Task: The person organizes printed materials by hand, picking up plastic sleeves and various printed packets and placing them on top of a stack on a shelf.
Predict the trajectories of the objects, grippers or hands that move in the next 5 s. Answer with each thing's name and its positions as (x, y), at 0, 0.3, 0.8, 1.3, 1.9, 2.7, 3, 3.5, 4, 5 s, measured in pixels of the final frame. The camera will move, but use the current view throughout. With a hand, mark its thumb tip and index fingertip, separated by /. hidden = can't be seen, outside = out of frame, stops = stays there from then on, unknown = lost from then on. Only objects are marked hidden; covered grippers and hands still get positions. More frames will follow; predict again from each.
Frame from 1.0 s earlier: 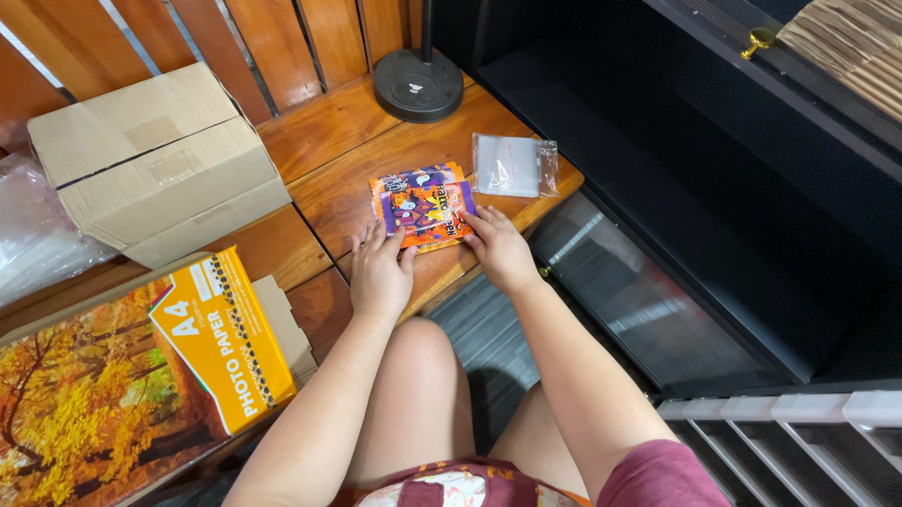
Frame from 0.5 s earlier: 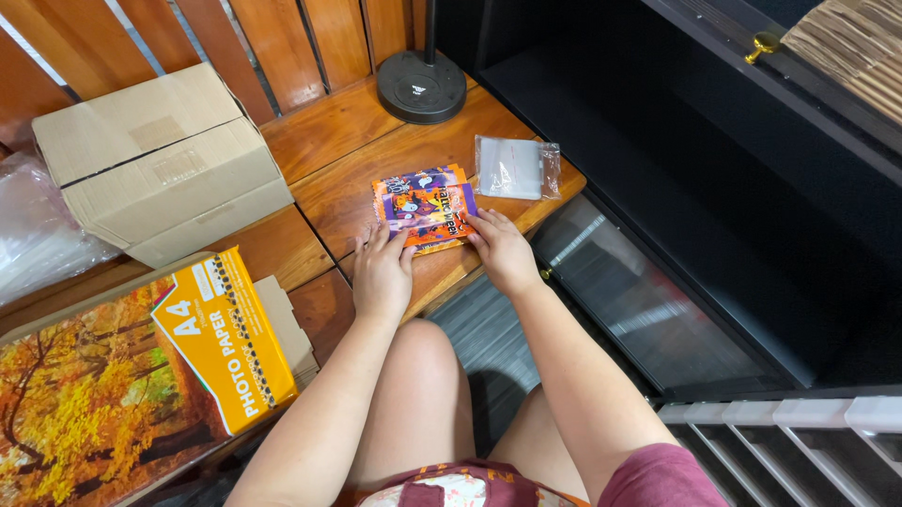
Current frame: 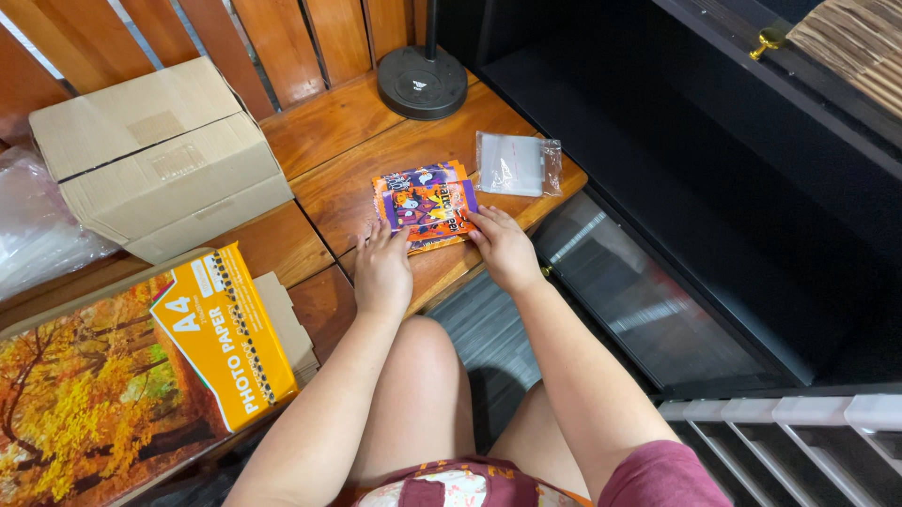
orange and purple Halloween packet: (430, 211) (430, 212) (430, 209) (430, 210) (429, 210) (429, 210) (427, 208) (474, 132) outside outside
left hand: (408, 244)/(407, 230) (405, 246)/(407, 230) (403, 245)/(405, 228) (406, 243)/(407, 229) (405, 244)/(407, 228) (406, 240)/(405, 225) (404, 236)/(406, 222) (436, 171)/(435, 150) outside outside
right hand: (471, 231)/(468, 211) (471, 231)/(467, 212) (472, 231)/(467, 212) (473, 229)/(468, 210) (473, 228)/(469, 210) (473, 225)/(469, 212) (472, 222)/(467, 210) (539, 162)/(533, 143) outside outside

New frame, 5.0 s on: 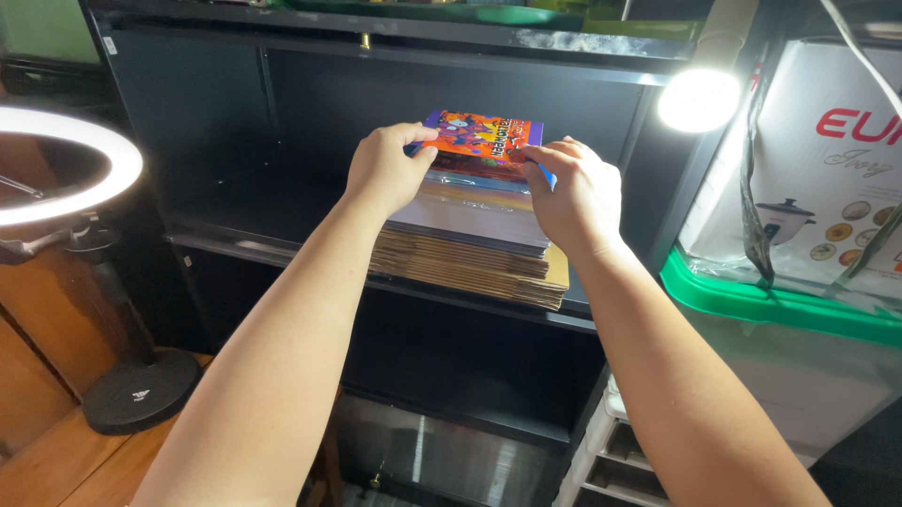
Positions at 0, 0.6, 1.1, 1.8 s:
orange and purple Halloween packet: (482, 137) (481, 153) (478, 160) (478, 160)
left hand: (430, 149)/(436, 136) (432, 162)/(444, 156) (423, 152)/(432, 133) outside/(166, 504)
right hand: (522, 168)/(524, 152) (525, 176)/(523, 168) (525, 172)/(521, 162) (380, 354)/(378, 351)

